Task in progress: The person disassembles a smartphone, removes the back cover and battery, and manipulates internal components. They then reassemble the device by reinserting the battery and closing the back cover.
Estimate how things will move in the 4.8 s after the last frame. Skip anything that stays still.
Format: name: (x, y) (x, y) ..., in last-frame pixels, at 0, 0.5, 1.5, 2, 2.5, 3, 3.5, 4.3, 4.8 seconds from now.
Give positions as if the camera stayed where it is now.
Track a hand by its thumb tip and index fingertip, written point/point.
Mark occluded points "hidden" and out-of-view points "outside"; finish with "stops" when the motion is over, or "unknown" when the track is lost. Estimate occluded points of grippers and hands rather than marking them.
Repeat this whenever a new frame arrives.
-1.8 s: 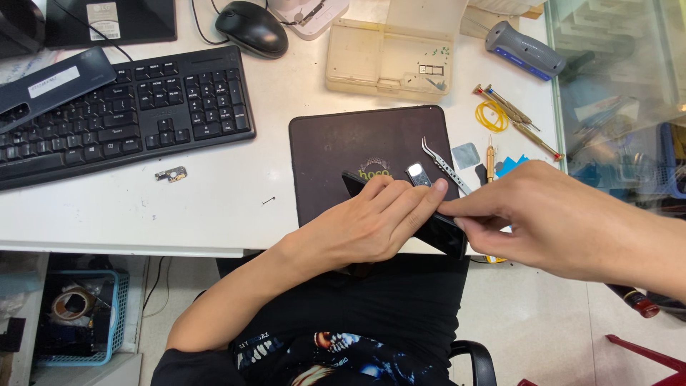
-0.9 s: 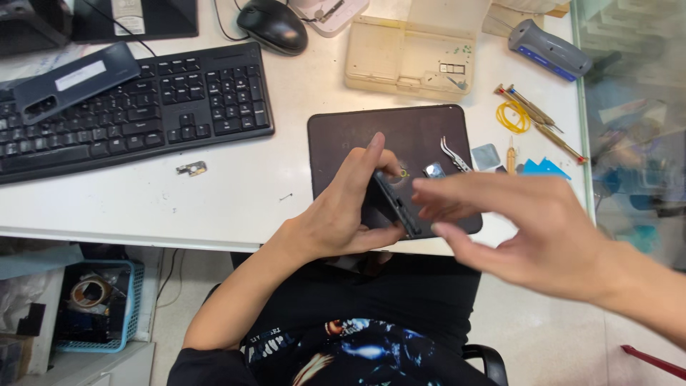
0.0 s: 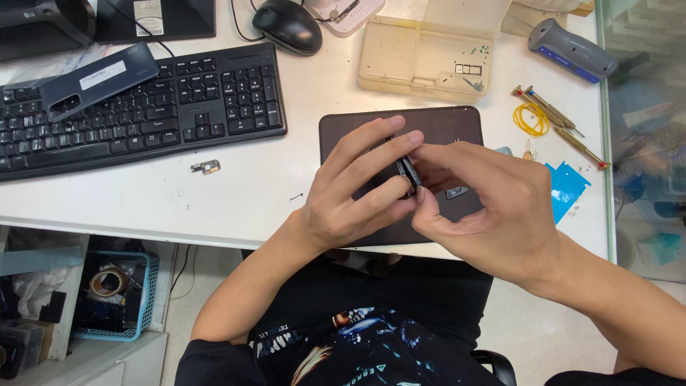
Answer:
smartphone with exposed internals: (405, 172) (411, 167) (395, 177) (381, 181) (375, 182) (386, 195) (393, 172) (410, 171) (410, 174)
gray phone midframe: (411, 172) (416, 166) (400, 176) (388, 181) (379, 182) (390, 195) (397, 170) (417, 169) (418, 170)
left hand: (421, 204)/(402, 182) (414, 191)/(409, 155) (410, 207)/(393, 171) (391, 210)/(362, 136) (369, 230)/(340, 149) (402, 249)/(364, 195) (416, 228)/(409, 216) (437, 241)/(454, 235) (438, 250)/(456, 247)
right hand: (422, 190)/(416, 148) (429, 175)/(411, 130) (423, 205)/(413, 164) (406, 208)/(403, 171) (371, 238)/(377, 195) (402, 245)/(404, 203) (433, 223)/(437, 193) (453, 235)/(453, 201) (453, 223)/(443, 198)

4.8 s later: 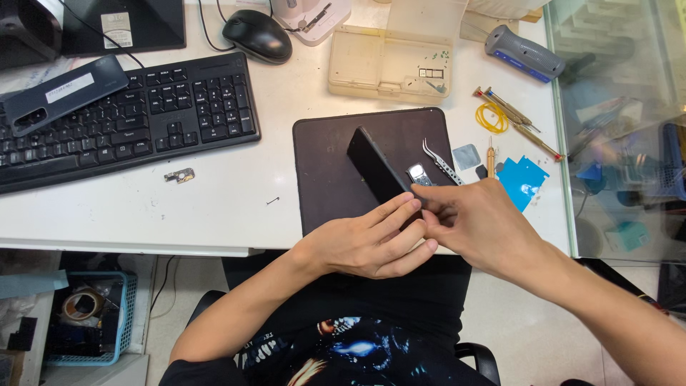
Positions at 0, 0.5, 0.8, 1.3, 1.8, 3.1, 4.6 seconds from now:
smartphone with exposed internals: (383, 175) (378, 191) (374, 190) (372, 192) (368, 193) (374, 200) (368, 196)
gray phone midframe: (390, 170) (384, 185) (379, 184) (377, 185) (377, 185) (390, 206) (379, 196)
left hand: (414, 246)/(429, 241) (397, 245)/(341, 144) (396, 244)/(343, 141) (396, 245)/(342, 141) (395, 244)/(339, 142) (392, 246)/(343, 145) (392, 224)/(342, 139)
right hand: (426, 219)/(415, 196) (416, 227)/(405, 204) (399, 220)/(390, 199) (393, 213)/(391, 201) (382, 205)/(382, 192) (369, 181)/(367, 151) (349, 142)/(351, 141)

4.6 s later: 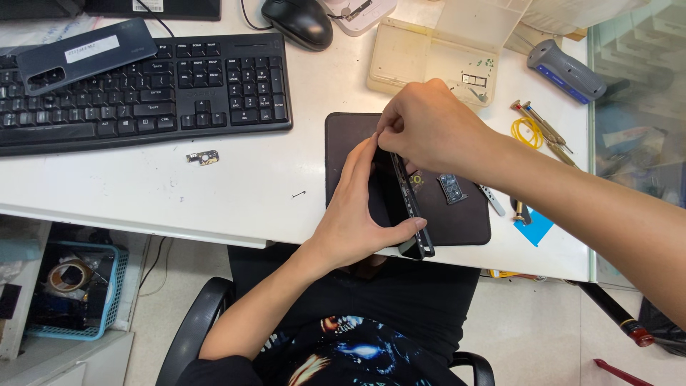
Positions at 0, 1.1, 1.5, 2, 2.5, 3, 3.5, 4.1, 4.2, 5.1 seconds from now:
smartphone with exposed internals: (399, 196) (396, 198) (408, 208) (408, 189) (388, 187) (395, 196) stops
gray phone midframe: (411, 197) (404, 198) (414, 209) (411, 189) (388, 184) (397, 192) stops
left hand: (423, 227)/(376, 133) (416, 221)/(376, 137) (420, 238)/(402, 144) (401, 187)/(412, 148) (347, 159)/(411, 160) (359, 168)/(404, 176) stops
right hand: (386, 138)/(385, 137) (408, 210)/(406, 166) (404, 249)/(400, 194) (390, 232)/(426, 154) (395, 218)/(431, 171) (387, 184)/(390, 178) (392, 185)/(395, 179) stops

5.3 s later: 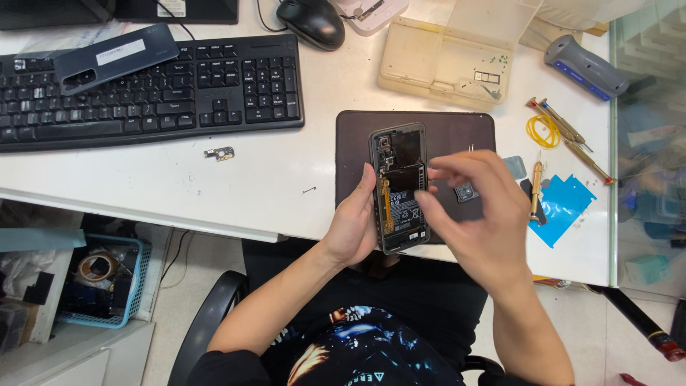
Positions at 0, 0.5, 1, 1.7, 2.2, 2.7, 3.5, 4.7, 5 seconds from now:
smartphone with exposed internals: (400, 189) (402, 182) (403, 185) (429, 185) (422, 207) (421, 215) (403, 212) (400, 215) (399, 230)
gray phone midframe: (401, 186) (406, 180) (407, 183) (447, 184) (432, 180) (432, 191) (405, 190) (401, 206) (400, 221)
left hand: (366, 165)/(420, 169) (375, 169)/(428, 165) (371, 170)/(427, 167) (437, 238)/(411, 144) (441, 237)/(432, 186) (426, 247)/(435, 203) (412, 225)/(435, 216) (415, 255)/(436, 229) (416, 254)/(440, 241)
right hand: (417, 202)/(438, 161) (388, 242)/(440, 166) (393, 247)/(443, 172) (420, 244)/(450, 167) (479, 215)/(484, 174) (485, 225)/(489, 192) (482, 222)/(478, 203) (474, 235)/(467, 216) (478, 257)/(465, 234)

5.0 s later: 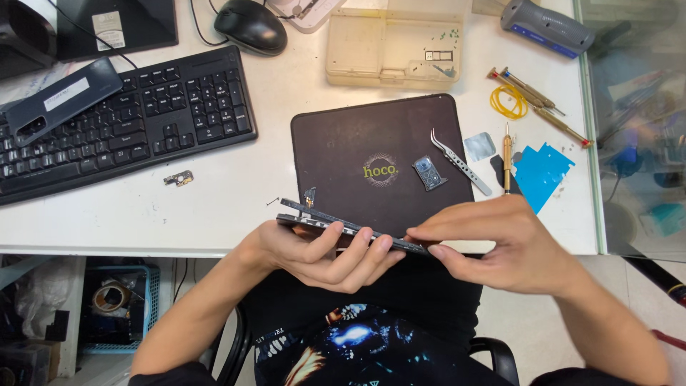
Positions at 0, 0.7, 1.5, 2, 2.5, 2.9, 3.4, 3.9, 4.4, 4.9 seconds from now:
smartphone with exposed internals: (354, 236) (352, 229) (351, 230) (354, 209) (369, 221) (375, 219) (378, 219) (372, 217) (375, 219) (371, 224)
gray phone midframe: (354, 227) (355, 219) (354, 217) (362, 186) (376, 192) (377, 197) (376, 195) (369, 194) (374, 198) (386, 204)
left hand: (377, 257)/(395, 243) (375, 242)/(391, 233) (374, 241)/(396, 228) (372, 235)/(378, 209) (388, 251)/(378, 207) (390, 240)/(370, 193) (392, 230)/(385, 197) (383, 223)/(396, 204) (383, 228)/(398, 211) (386, 234)/(403, 217)
right hand: (438, 253)/(419, 231) (422, 248)/(400, 233) (431, 240)/(404, 236) (429, 225)/(412, 180) (420, 229)/(409, 185) (422, 229)/(413, 191) (430, 223)/(423, 201) (440, 228)/(422, 204) (438, 234)/(409, 212) (432, 230)/(426, 225)

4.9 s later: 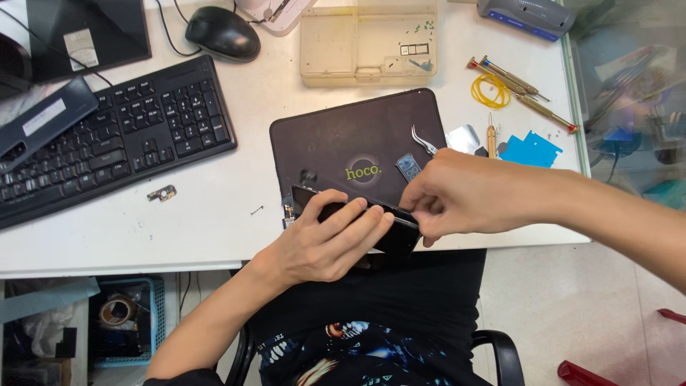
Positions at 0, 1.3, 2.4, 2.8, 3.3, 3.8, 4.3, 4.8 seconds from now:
smartphone with exposed internals: (359, 223) (315, 193) (306, 224) (313, 224) (309, 220) (295, 220) (298, 227) (302, 269)
gray phone midframe: (370, 203) (339, 176) (329, 140) stops
left hand: (374, 232)/(390, 215) (292, 226)/(328, 151) (245, 206)/(335, 188) (269, 205)/(337, 194) (263, 193)/(329, 184) (242, 196)/(316, 182) (248, 234)/(322, 185) (286, 309)/(289, 275)
right hand: (421, 225)/(416, 220) (351, 252)/(367, 149) (354, 188)/(343, 160) (340, 212)/(319, 195) (341, 204)/(323, 188) (342, 285)/(335, 260) (321, 309)/(349, 207) (356, 311)/(341, 188)

